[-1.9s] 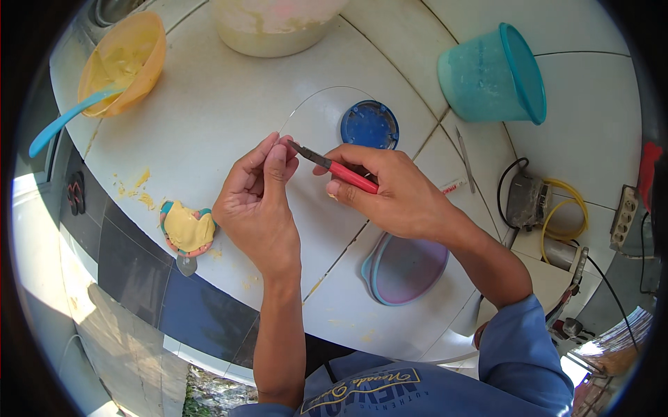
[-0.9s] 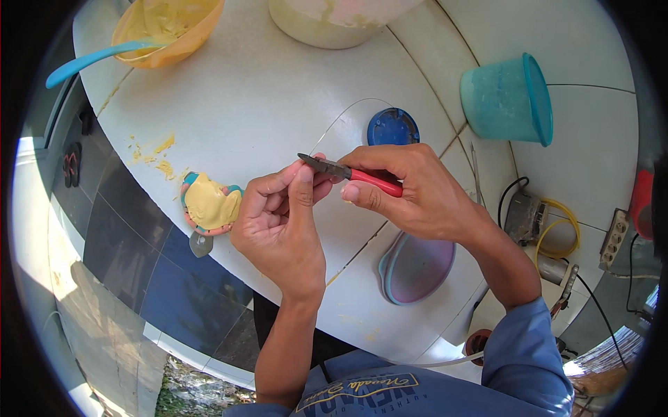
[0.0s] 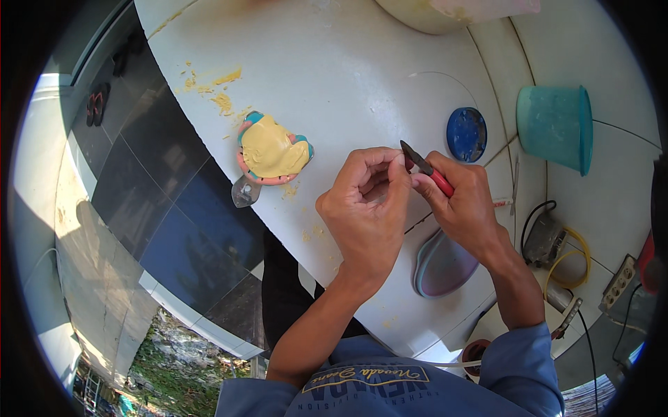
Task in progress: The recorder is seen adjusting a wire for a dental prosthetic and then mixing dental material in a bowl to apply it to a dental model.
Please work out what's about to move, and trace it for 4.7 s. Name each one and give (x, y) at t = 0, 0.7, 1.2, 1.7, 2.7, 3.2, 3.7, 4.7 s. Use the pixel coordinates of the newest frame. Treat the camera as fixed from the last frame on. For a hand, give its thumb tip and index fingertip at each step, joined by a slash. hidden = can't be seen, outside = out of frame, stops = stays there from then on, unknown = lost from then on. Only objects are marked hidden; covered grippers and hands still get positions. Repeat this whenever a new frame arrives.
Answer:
red-handled wire cutters: (428, 169) (413, 158) hidden hidden hidden hidden hidden hidden
left hand: (400, 159)/(398, 154) (357, 231)/(359, 221) (381, 264)/(366, 227) (385, 266)/(366, 224) (393, 268)/(375, 242) stops
right hand: (403, 181)/(433, 186) (372, 233)/(375, 221) (302, 176)/(290, 170) (308, 171)/(287, 168) (311, 187)/(289, 176) (312, 189)/(282, 174) (311, 176)/(284, 169) (309, 173)/(286, 167)

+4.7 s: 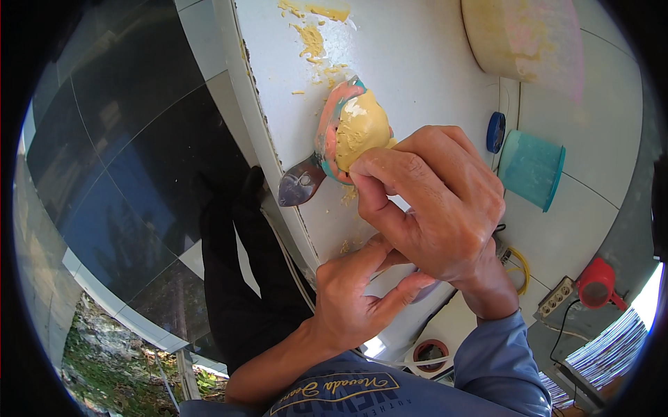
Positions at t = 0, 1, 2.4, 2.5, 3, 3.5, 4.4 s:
right hand: (371, 173)/(368, 163) (376, 175)/(372, 165) (373, 172)/(370, 162) (372, 172)/(369, 162) (376, 177)/(370, 168) (364, 182)/(357, 170) (445, 208)/(455, 182)

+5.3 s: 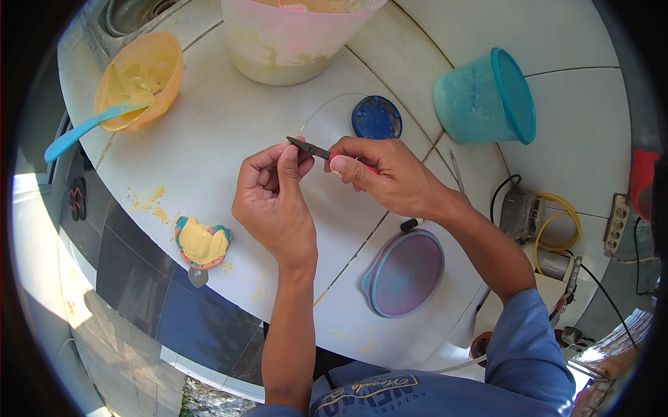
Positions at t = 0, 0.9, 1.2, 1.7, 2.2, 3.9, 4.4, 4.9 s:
red-handled wire cutters: (326, 155) (331, 199) (314, 212) (314, 212) hidden hidden hidden (341, 208)
thin curved metal wire: (329, 101) (298, 121) stops
left hand: (289, 144)/(287, 145) (307, 225)/(304, 218) (285, 269)/(291, 259) (284, 286)/(287, 273) (321, 297)/(309, 280) (325, 298)/(311, 283) (327, 299)/(312, 281) (309, 202)/(286, 175)
right hand: (333, 162)/(334, 170) (331, 200)/(343, 184) (313, 267)/(300, 257) (275, 268)/(262, 266) (250, 245)/(230, 249) (249, 247)/(228, 250) (257, 247)/(234, 246) (369, 230)/(344, 182)

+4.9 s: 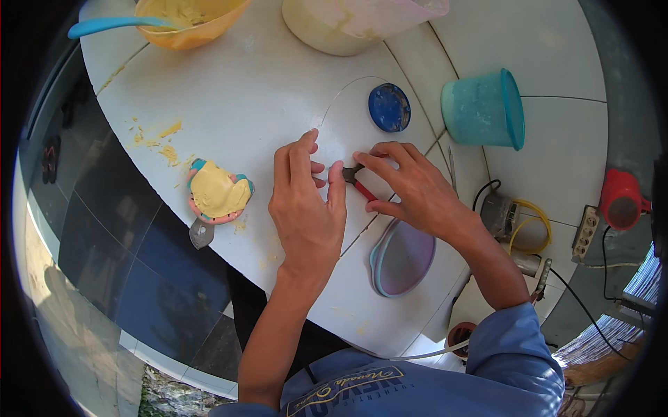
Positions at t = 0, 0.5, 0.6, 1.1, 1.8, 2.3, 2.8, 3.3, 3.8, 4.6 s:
red-handled wire cutters: (358, 180) (358, 133) (353, 131) (347, 133) (360, 146) (369, 148) stops
left hand: (335, 167)/(320, 136) (322, 127)/(318, 125) (320, 125)/(319, 125) (321, 129)/(317, 127) (332, 153)/(332, 155) (316, 255)/(321, 249) (287, 262)/(295, 254) (340, 273)/(317, 240) (339, 273)/(314, 237) (336, 273)/(322, 246)
right hand: (377, 207)/(365, 156) (365, 141)/(365, 144) (359, 138)/(360, 143) (349, 139)/(355, 149) (352, 150)/(369, 155) (331, 256)/(324, 248) (296, 253)/(293, 242) (268, 202)/(260, 196) (266, 202)/(261, 196) (267, 209)/(253, 203)

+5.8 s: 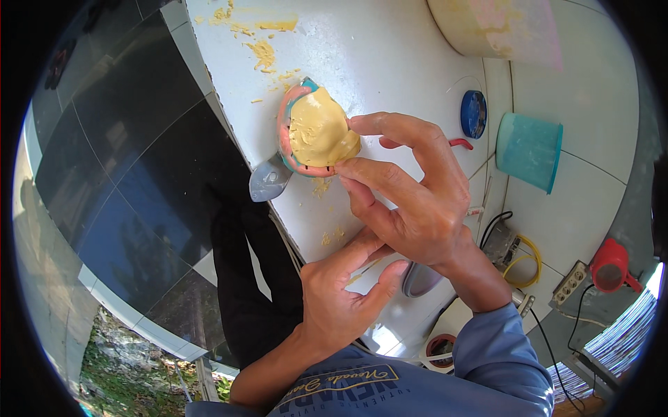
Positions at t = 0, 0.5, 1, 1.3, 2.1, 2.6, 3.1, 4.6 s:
left hand: (396, 265)/(387, 236) (356, 262)/(359, 233) outside outside unknown
right hand: (354, 179)/(347, 162) (451, 176)/(455, 166) unknown

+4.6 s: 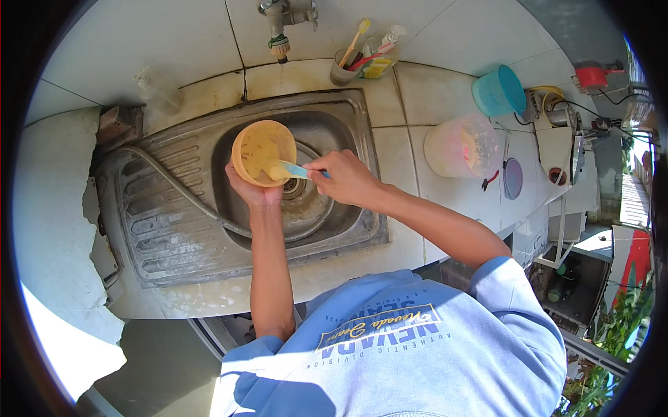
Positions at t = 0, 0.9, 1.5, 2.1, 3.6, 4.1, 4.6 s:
dental impression tray with yellow plaster: (476, 230) (476, 230) (476, 230) (449, 223) (453, 226) (477, 237) (477, 237)
orange mixing bowl: (264, 153) (321, 197) (409, 215) (437, 254) (432, 268) (446, 266) (471, 260)
blue mixing spatula: (295, 171) (331, 220) (434, 237) (410, 271) (406, 284) (422, 281) (484, 259)
left hand: (234, 160)/(247, 138) (284, 190)/(300, 169) (372, 199)/(390, 190) (403, 237)/(415, 226) (398, 254)/(407, 240) (412, 253)/(421, 239) (441, 243)/(450, 235)
right hand: (310, 171)/(306, 166) (358, 227)/(359, 225) (434, 250)/(438, 246) (454, 235)/(450, 237) (451, 237)/(444, 239) (472, 275)/(461, 274) (489, 269)/(491, 258)

